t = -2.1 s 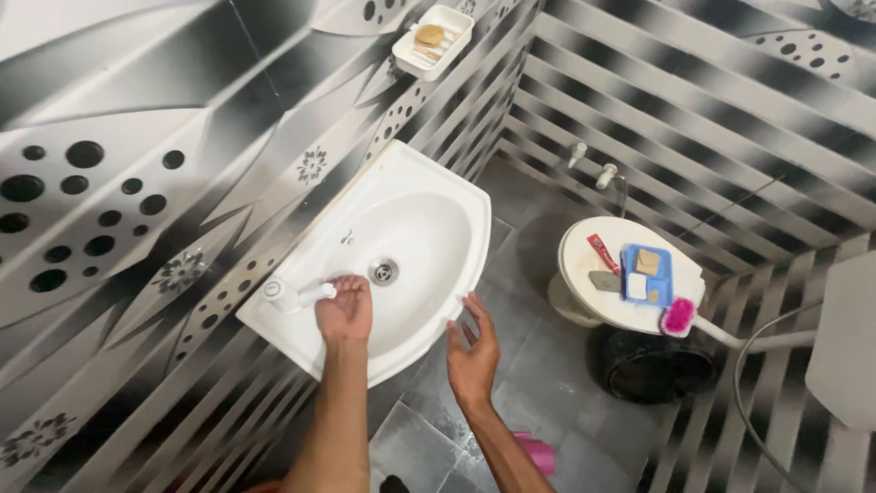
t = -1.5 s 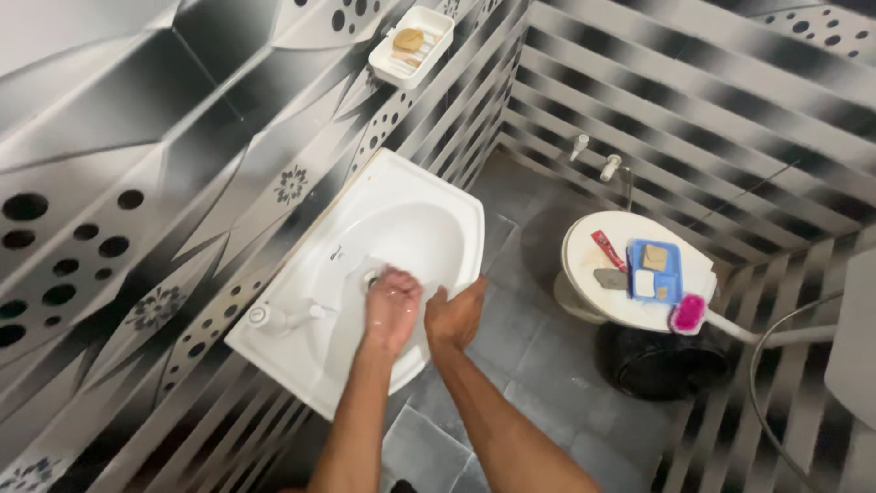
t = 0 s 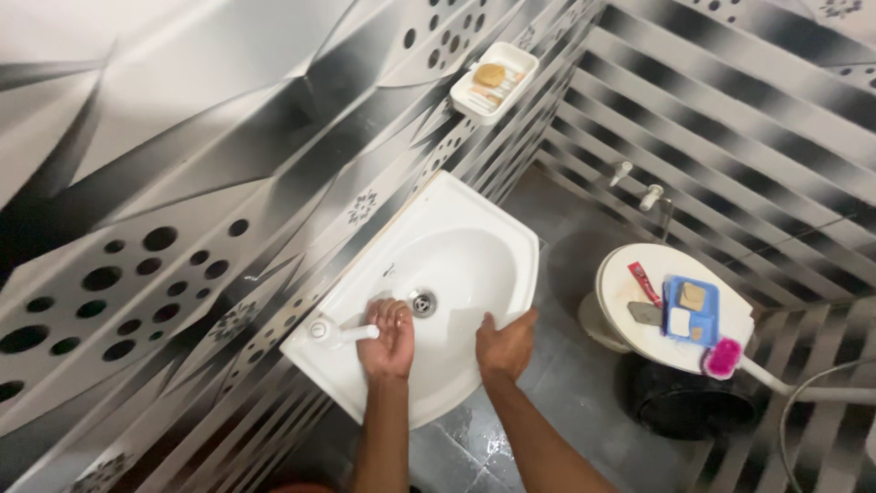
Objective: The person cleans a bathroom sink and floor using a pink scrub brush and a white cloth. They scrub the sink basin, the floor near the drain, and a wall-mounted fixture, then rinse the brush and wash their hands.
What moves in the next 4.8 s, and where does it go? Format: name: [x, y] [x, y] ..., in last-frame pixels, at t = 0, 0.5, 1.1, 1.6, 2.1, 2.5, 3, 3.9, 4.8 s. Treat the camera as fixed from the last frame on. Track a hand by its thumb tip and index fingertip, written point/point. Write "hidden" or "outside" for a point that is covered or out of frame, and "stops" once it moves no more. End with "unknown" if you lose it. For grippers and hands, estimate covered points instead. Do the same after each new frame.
left hand: [370, 307]/[369, 323] [387, 310]/[388, 288] [384, 301]/[394, 276] [386, 307]/[390, 281] [381, 307]/[393, 281] [381, 309]/[385, 305] [379, 306]/[377, 320] [385, 330]/[419, 316] [391, 313]/[390, 314]
right hand: [486, 316]/[520, 314] [488, 318]/[524, 316] [489, 317]/[524, 316] [488, 316]/[524, 315] [489, 317]/[526, 315] [490, 318]/[525, 317] [493, 318]/[535, 310] [399, 323]/[412, 321] [314, 328]/[313, 328]

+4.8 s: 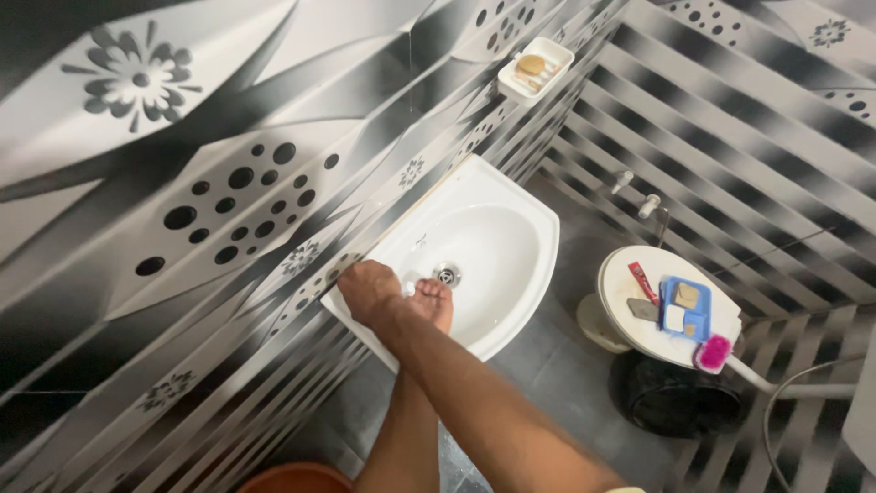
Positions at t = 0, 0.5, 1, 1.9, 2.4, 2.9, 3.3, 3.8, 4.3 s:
blue plastic soap tray: [684, 310] [684, 310] [684, 310] [684, 310] [684, 310] [684, 310] [684, 310] [708, 310] [708, 315]
left hand: [422, 286]/[422, 287] [486, 329]/[489, 321] [434, 222]/[438, 211] [447, 203]/[455, 151] [620, 339]/[599, 274] [673, 366]/[667, 320] [649, 350]/[650, 314] [620, 354]/[627, 323] [595, 365]/[598, 336]
right hand: [357, 290]/[356, 291] [502, 286]/[466, 288] [422, 212]/[395, 229] [538, 188]/[547, 133] [666, 367]/[694, 330] [703, 371]/[711, 363] [668, 343]/[659, 347] [677, 330]/[683, 327] [698, 334]/[695, 332]

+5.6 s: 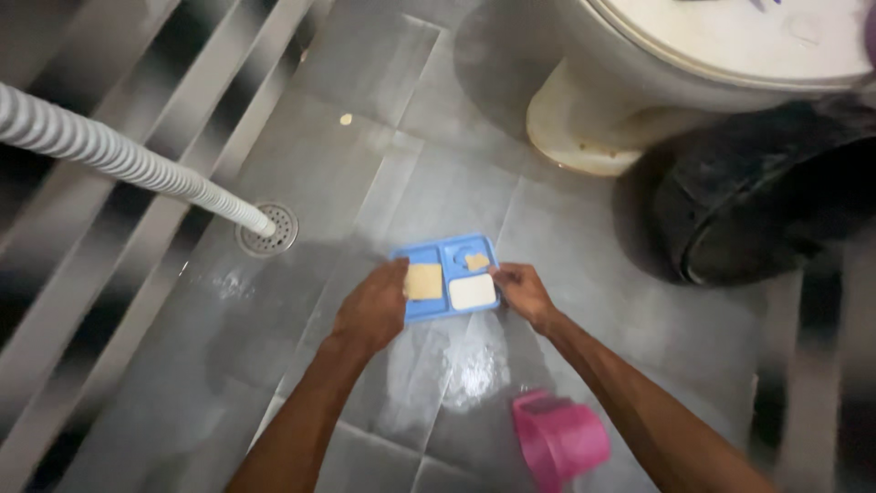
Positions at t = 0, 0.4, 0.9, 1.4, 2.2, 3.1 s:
blue plastic soap tray: [446, 278] [445, 292] [453, 319] [453, 319] [453, 319] [470, 314]
tan soap bar: [423, 282] [436, 285] [437, 288] [428, 273] [512, 333] [514, 349]
white soap bar: [472, 292] [472, 292] [464, 302] [467, 295] [552, 310] [541, 322]
left hand: [404, 295]/[405, 262] [423, 304]/[430, 273] [428, 308]/[431, 271] [427, 298]/[421, 261] [503, 357]/[504, 315] [431, 299]/[425, 295]
right hand: [493, 268]/[485, 278] [493, 275]/[495, 272] [476, 329]/[467, 293] [477, 316]/[474, 291] [550, 334]/[556, 304] [502, 291]/[493, 280]

